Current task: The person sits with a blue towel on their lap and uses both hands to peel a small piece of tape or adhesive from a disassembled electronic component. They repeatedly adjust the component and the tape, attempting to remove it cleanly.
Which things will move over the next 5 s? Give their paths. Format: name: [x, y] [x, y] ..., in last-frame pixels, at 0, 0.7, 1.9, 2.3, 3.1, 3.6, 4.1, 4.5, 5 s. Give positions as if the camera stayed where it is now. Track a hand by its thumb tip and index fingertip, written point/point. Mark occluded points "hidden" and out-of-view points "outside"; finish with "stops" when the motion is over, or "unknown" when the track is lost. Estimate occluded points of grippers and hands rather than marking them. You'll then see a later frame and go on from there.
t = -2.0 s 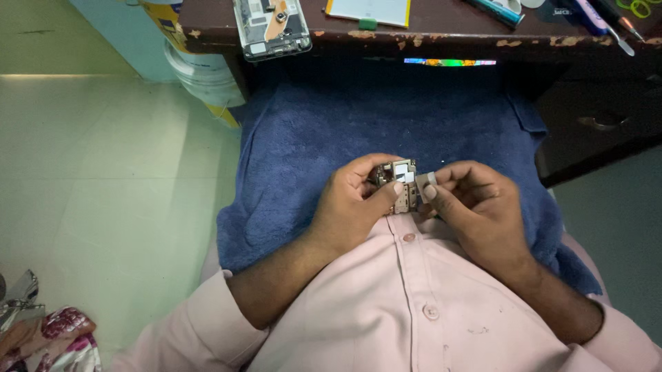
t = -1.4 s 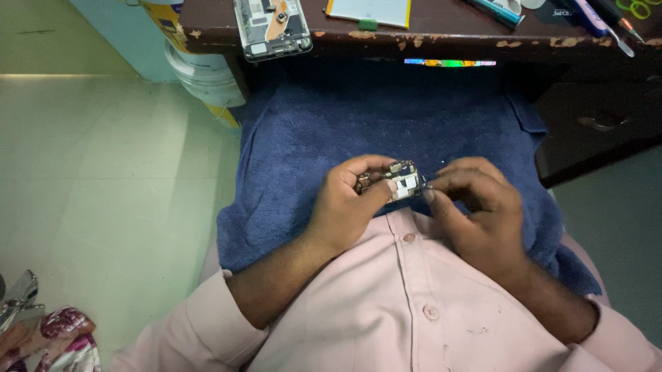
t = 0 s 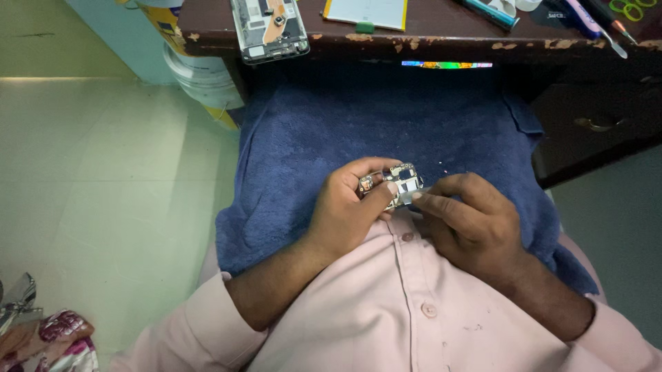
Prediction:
flat metal razor blade: [411, 197] [421, 187] [416, 188] [414, 191] [420, 190] [415, 185] [411, 189] [408, 192] [405, 194]
right hand: [423, 206]/[419, 198] [428, 193]/[424, 183] [423, 195]/[420, 188] [426, 194]/[417, 188] [433, 190]/[431, 187] [425, 194]/[423, 180] [422, 196]/[419, 186] [422, 197]/[413, 187] [414, 199]/[408, 191]

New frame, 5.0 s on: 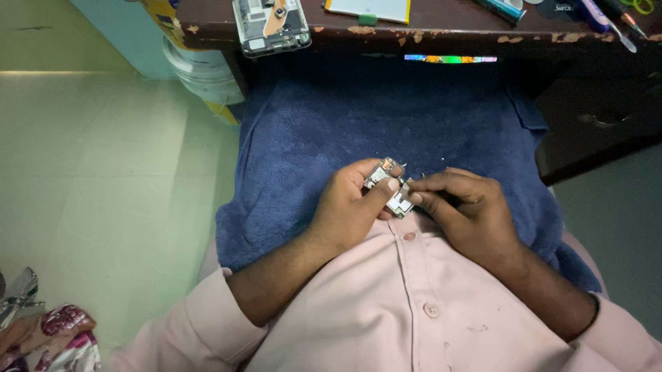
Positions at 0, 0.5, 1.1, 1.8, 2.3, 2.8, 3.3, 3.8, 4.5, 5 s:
small phone circuit board: [393, 188] [394, 184] [390, 186] [393, 197] [393, 199] [395, 205] [394, 205] [391, 189] [386, 177] [396, 179]
flat metal razor blade: [407, 191] [408, 196] [407, 201] [418, 185] [420, 191] [427, 185] hidden hidden [458, 163] [441, 174]
small white tape scrap: hidden hidden hidden hidden hidden hidden hidden [446, 160] [390, 128] [390, 128]
left hand: [393, 181]/[401, 175] [399, 184]/[404, 173] [397, 183]/[404, 175] [409, 194]/[409, 193] [406, 191]/[406, 198] [407, 196]/[406, 204] [408, 196]/[407, 201] [389, 185]/[403, 173] [384, 181]/[375, 150] [394, 178]/[395, 165]
right hand: [416, 197]/[409, 188] [408, 206]/[415, 192] [415, 208]/[415, 200] [424, 194]/[427, 182] [417, 199]/[423, 189] [420, 194]/[433, 182] [421, 197]/[418, 190] [457, 163]/[447, 162] [455, 171]/[468, 158] [438, 186]/[436, 175]

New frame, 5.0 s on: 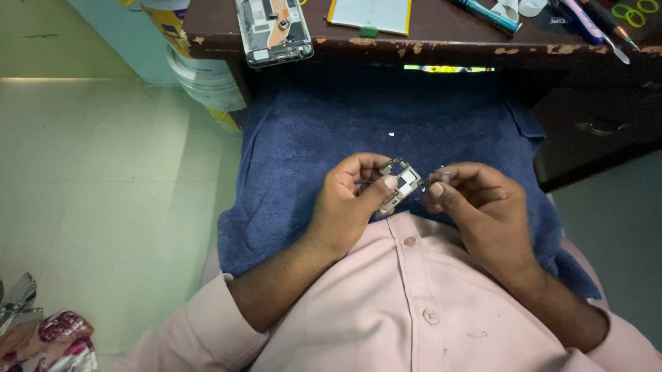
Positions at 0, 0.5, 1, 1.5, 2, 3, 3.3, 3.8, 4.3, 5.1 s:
small phone circuit board: [396, 184] [399, 190] [402, 194] [403, 198] [402, 198] [404, 200] [404, 201] [404, 202] stops
flat metal razor blade: [440, 179] [445, 173] [431, 185] [428, 190] stops
left hand: [393, 183]/[395, 170] [396, 187]/[404, 164] [397, 192]/[400, 174] [400, 196]/[399, 179] [400, 196]/[399, 177] [400, 197]/[397, 182] [402, 197]/[399, 182] [402, 199]/[399, 184] [402, 200]/[401, 186] [401, 197]/[406, 190]

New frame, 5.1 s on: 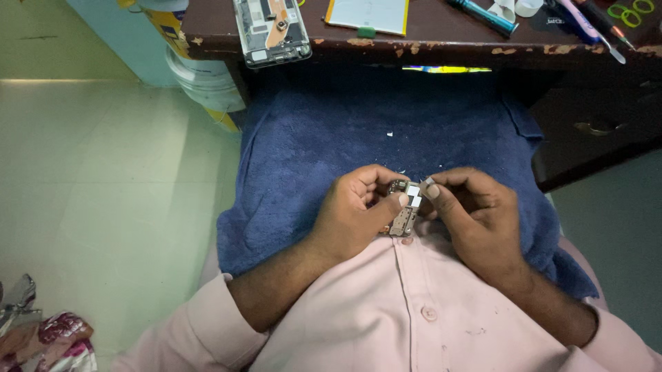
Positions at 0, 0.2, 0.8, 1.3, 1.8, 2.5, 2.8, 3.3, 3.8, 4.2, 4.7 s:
small phone circuit board: [403, 207] [402, 202] [399, 201] [400, 193] [394, 189] [394, 189] [395, 189] [397, 184] stops
left hand: [402, 197]/[407, 190] [401, 192]/[404, 179] [396, 191]/[402, 178] [403, 205]/[403, 173] [402, 200]/[407, 171] [402, 200]/[408, 170] [402, 202]/[408, 171] [400, 189]/[405, 170] [393, 180]/[403, 169] [393, 177]/[405, 169] [399, 190]/[404, 169]
right hand: [433, 192]/[428, 185] [438, 188]/[433, 182] [434, 192]/[429, 187] [430, 195]/[425, 189] [423, 201]/[423, 193] [427, 199]/[427, 191] [426, 199]/[426, 192] [427, 198]/[422, 191] [428, 197]/[423, 188] [432, 196]/[433, 176] [426, 197]/[428, 188]

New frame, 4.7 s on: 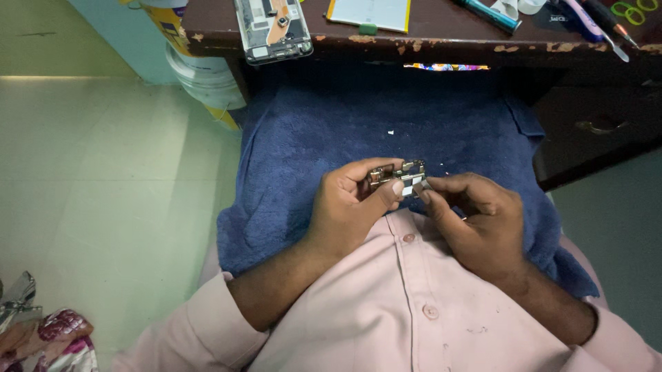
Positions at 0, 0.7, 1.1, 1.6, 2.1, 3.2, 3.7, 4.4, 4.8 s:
left hand: [399, 188]/[404, 167] [404, 203]/[408, 174] [402, 194]/[407, 172] [402, 194]/[402, 172] [402, 194]/[404, 173] [399, 190]/[405, 174] [394, 179]/[402, 170] stops
right hand: [426, 196]/[428, 186] [429, 193]/[435, 190] [430, 193]/[433, 187] [433, 192]/[437, 190] [430, 195]/[430, 192] [428, 199]/[423, 189] [427, 196]/[420, 182] [425, 199]/[415, 187] [422, 198]/[417, 187]

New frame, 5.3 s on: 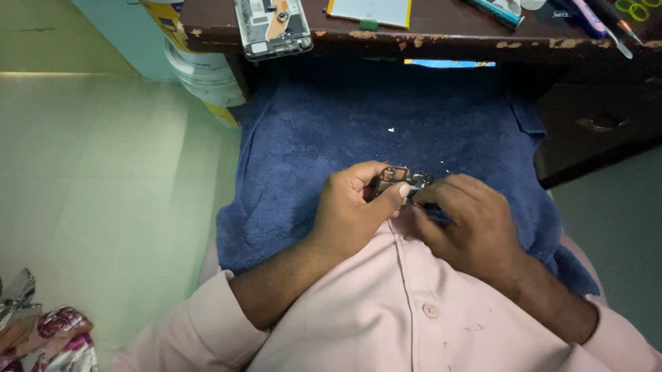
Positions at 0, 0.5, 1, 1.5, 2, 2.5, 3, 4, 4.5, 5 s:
small phone circuit board: [401, 184] [395, 188] [395, 185] [395, 185] [394, 191] [394, 191] [397, 191] [394, 188] [388, 183] [388, 178]
flat metal razor blade: [413, 198] [417, 193] [421, 188] [425, 182] hidden hidden hidden [471, 188] [457, 172] [452, 176]
left hand: [404, 189]/[405, 181] [402, 184]/[405, 186] [399, 181]/[405, 180] [389, 183]/[395, 151] [408, 195]/[404, 196] [409, 198]/[404, 198] [406, 196]/[405, 196] [397, 187]/[403, 183] [390, 193]/[385, 156] [382, 173]/[387, 159]
right hand: [414, 214]/[424, 201] [410, 215]/[417, 200] [415, 212]/[419, 203] [432, 187]/[433, 182] [423, 202]/[425, 191] [422, 204]/[425, 191] [441, 188]/[430, 179] [450, 177]/[455, 181] [452, 182]/[472, 166] [448, 183]/[457, 167]

